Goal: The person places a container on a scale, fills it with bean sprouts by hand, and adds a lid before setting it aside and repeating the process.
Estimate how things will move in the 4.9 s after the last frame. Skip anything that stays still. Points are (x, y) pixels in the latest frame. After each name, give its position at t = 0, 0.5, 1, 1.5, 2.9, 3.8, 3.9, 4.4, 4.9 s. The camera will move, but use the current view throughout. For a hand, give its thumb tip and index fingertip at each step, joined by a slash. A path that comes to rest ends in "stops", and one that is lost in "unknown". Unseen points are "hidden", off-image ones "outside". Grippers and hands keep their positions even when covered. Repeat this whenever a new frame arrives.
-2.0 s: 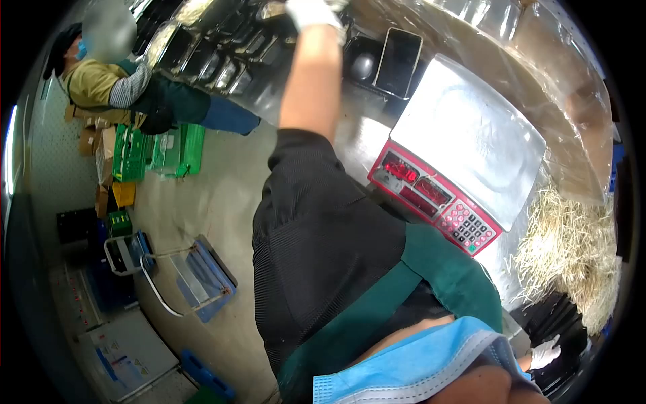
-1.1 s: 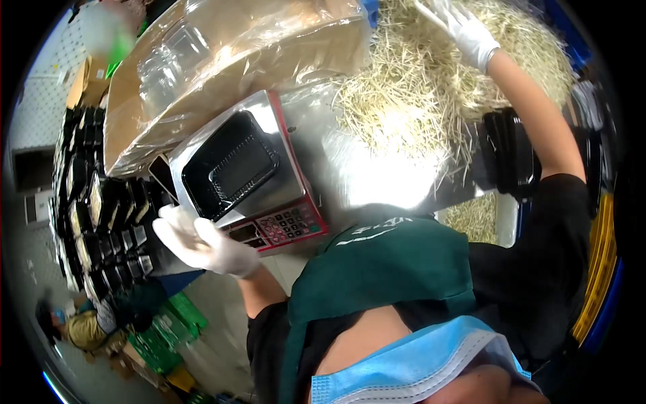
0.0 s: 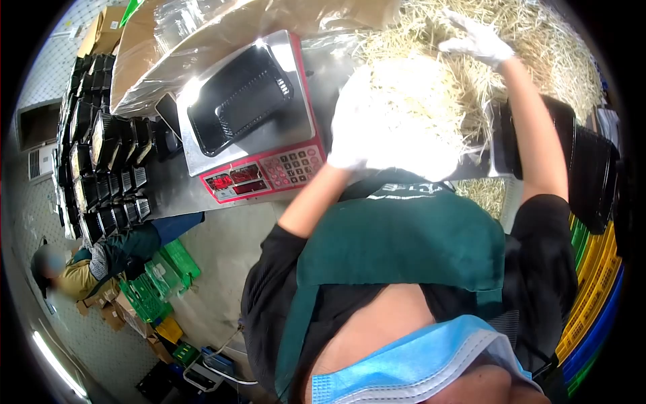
black plastic tray: (240, 99) (240, 99) (240, 99) (240, 99) (240, 99) (240, 99) (240, 99) (240, 99) (339, 61)
bunch of bean sprouts: hidden hidden hidden hidden hidden (406, 98) (397, 102) (405, 102) (414, 79)
left hand: (377, 97)/(367, 70) (417, 82)/(423, 50) (398, 65)/(382, 35) (413, 121)/(418, 94) (416, 88)/(412, 72) (418, 166)/(427, 149) (425, 167)/(424, 146) (160, 179)/(151, 164) (315, 63)/(301, 27)
right hand: (439, 49)/(438, 9) (446, 92)/(450, 49) (455, 84)/(479, 38) (437, 31)/outside (441, 85)/(421, 65) (385, 93)/(403, 51) (395, 125)/(403, 63) (403, 113)/(411, 75) (413, 75)/(398, 53)

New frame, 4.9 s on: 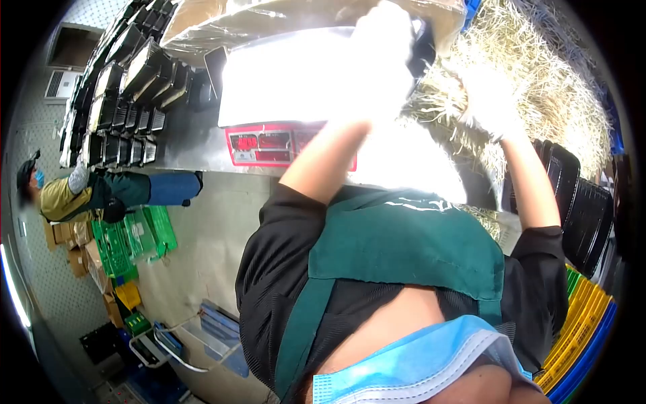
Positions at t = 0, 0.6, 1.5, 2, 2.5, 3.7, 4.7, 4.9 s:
black plastic tray: (416, 53) (297, 80) (306, 80) (311, 87) (312, 83) (308, 88) (309, 79) (297, 67)
bunch of bean sprouts: (456, 96) (317, 65) (308, 78) (306, 84) (318, 80) (307, 85) (322, 73) (307, 64)
left hand: (390, 52)/(389, 21) (287, 52)/(282, 35) (296, 79)/(286, 37) (295, 73)/(308, 60) (311, 82)/(330, 72) (299, 77)/(304, 54) (314, 87)/(313, 44) (308, 75)/(301, 39)
right hand: (457, 92)/(449, 73) (281, 83)/(288, 62) (384, 147)/(409, 106) (323, 50)/(332, 26) (347, 91)/(332, 59) (395, 93)/(389, 46) (359, 5)/outside outside

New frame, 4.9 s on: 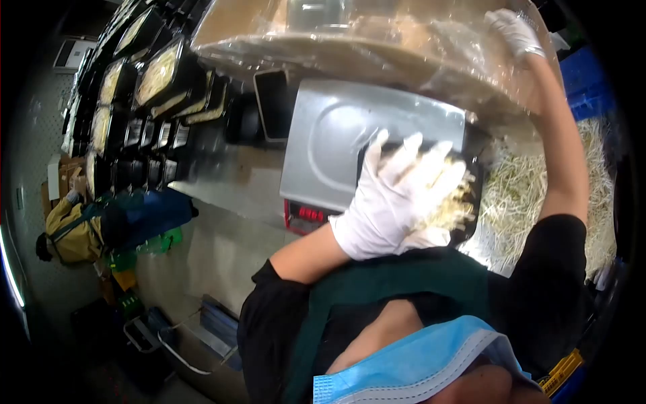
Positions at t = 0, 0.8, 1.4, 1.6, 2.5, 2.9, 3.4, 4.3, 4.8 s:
black plastic tray: (422, 194) (416, 230) (415, 216) (414, 207) (385, 208) (171, 115) hidden hidden hidden
black plastic tray: hidden hidden hidden hidden hidden hidden (548, 279) (450, 177) (436, 173)
clear plastic lid: (482, 40) (423, 199) (416, 194) (416, 194) (400, 194) (199, 84) hidden hidden hidden
bunch of bean sprouts: (436, 197) (416, 230) (414, 214) (411, 207) (384, 205) (171, 115) hidden hidden hidden
left hand: (442, 232)/(448, 173) (376, 198)/(399, 162) (370, 174)/(368, 143) (373, 206)/(379, 189) (416, 237)/(417, 259) (217, 101)/(225, 94) (191, 89)/(197, 69) (436, 187)/(436, 173) (374, 199)/(354, 171)
right hand: (491, 29)/(489, 22) (492, 172)/(493, 159) (470, 191)/(469, 180) (460, 223)/(455, 231) (447, 146)/(461, 110) (542, 177)/(524, 109) (545, 289)/(557, 291) (582, 229)/(603, 198) (600, 211)/(608, 196)

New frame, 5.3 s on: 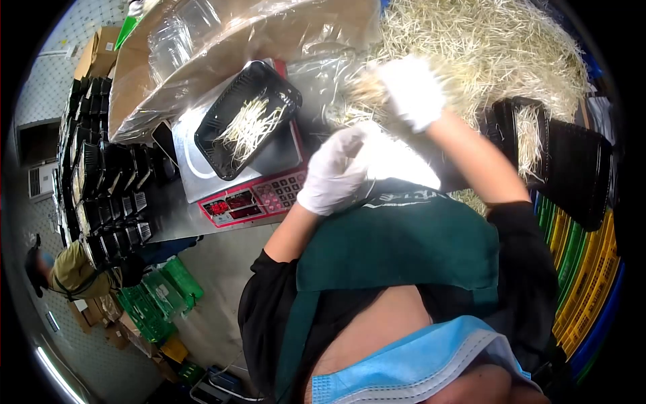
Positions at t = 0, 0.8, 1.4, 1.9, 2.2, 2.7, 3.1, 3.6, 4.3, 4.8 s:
black plastic tray: (247, 119) (247, 119) (247, 119) (247, 119) (247, 119) (259, 102) (291, 99) (223, 143) (259, 134) (246, 144)
bunch of bean sprouts: hidden hidden hidden (369, 116) (374, 110) (418, 84) (327, 86) (233, 123) (266, 125) (246, 143)
left hand: (368, 149)/(373, 133) (382, 94)/(377, 55) (379, 102)/(380, 76) (380, 185)/(388, 170) (349, 177)/(361, 152) (240, 127)/(229, 117) (296, 131)/(259, 83) (214, 136)/(197, 100) (262, 136)/(247, 114) (226, 150)/(214, 118)
right hand: (392, 77)/(387, 75) (429, 96)/(412, 57) (425, 61)/(419, 28) (364, 117)/(374, 64) (389, 96)/(385, 48) (413, 92)/(414, 50) (318, 80)/(281, 47) (217, 155)/(209, 123) (304, 110)/(279, 77) (343, 161)/(330, 123)

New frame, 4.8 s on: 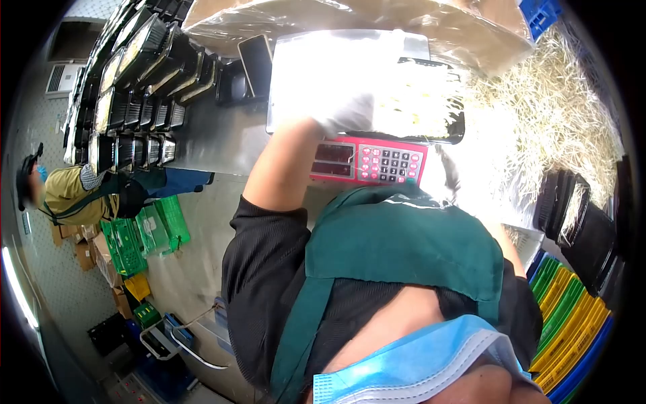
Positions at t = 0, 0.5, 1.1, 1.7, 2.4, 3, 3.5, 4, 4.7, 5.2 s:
black plastic tray: (412, 101) (400, 104) (387, 90) (390, 92) (389, 96) (389, 96) (389, 96) (397, 96) (401, 93) (194, 116)
clear plastic lid: hidden hidden hidden hidden hidden (472, 4) (411, 90) (404, 93) (403, 90) (193, 114)
bunch of bean sprouts: (416, 101) (402, 101) (389, 87) (407, 88) (387, 97) (387, 97) (387, 97) (396, 96) (397, 91) (193, 114)
left hand: (388, 95)/(391, 56) (389, 86)/(370, 49) (396, 114)/(393, 65) (401, 115)/(387, 69) (309, 109)/(285, 69) (211, 132)/(212, 114) (329, 115)/(331, 93) (346, 65)/(337, 57) (337, 116)/(352, 119) (392, 195)/(408, 181)
right hand: (455, 162)/(466, 125) (460, 61)/(450, 31) (390, 93)/(381, 76) (411, 8)/outside outside outside (457, 106)/(462, 70) (433, 60)/(426, 61) (441, 121)/(441, 142) (395, 24)/(394, 0)

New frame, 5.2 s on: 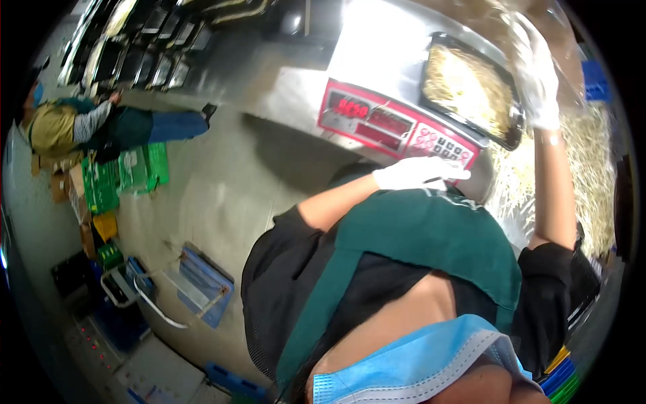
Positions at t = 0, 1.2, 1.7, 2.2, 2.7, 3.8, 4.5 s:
black plastic tray: hidden (561, 246) (572, 226) (453, 57) (478, 65) stops
left hand: (442, 183)/(458, 174) (254, 43)/(251, 35) (564, 202)/(563, 166) (444, 43)/(419, 22) (533, 151)/(543, 143) (533, 162)/(536, 147) (534, 173)/(546, 160)
right hand: (516, 40)/(516, 21) (553, 251)/(562, 247) (558, 252)/(566, 242) (581, 229)/(595, 202) (595, 213)/(600, 205) (533, 181)/(543, 159) (555, 173)/(562, 147)

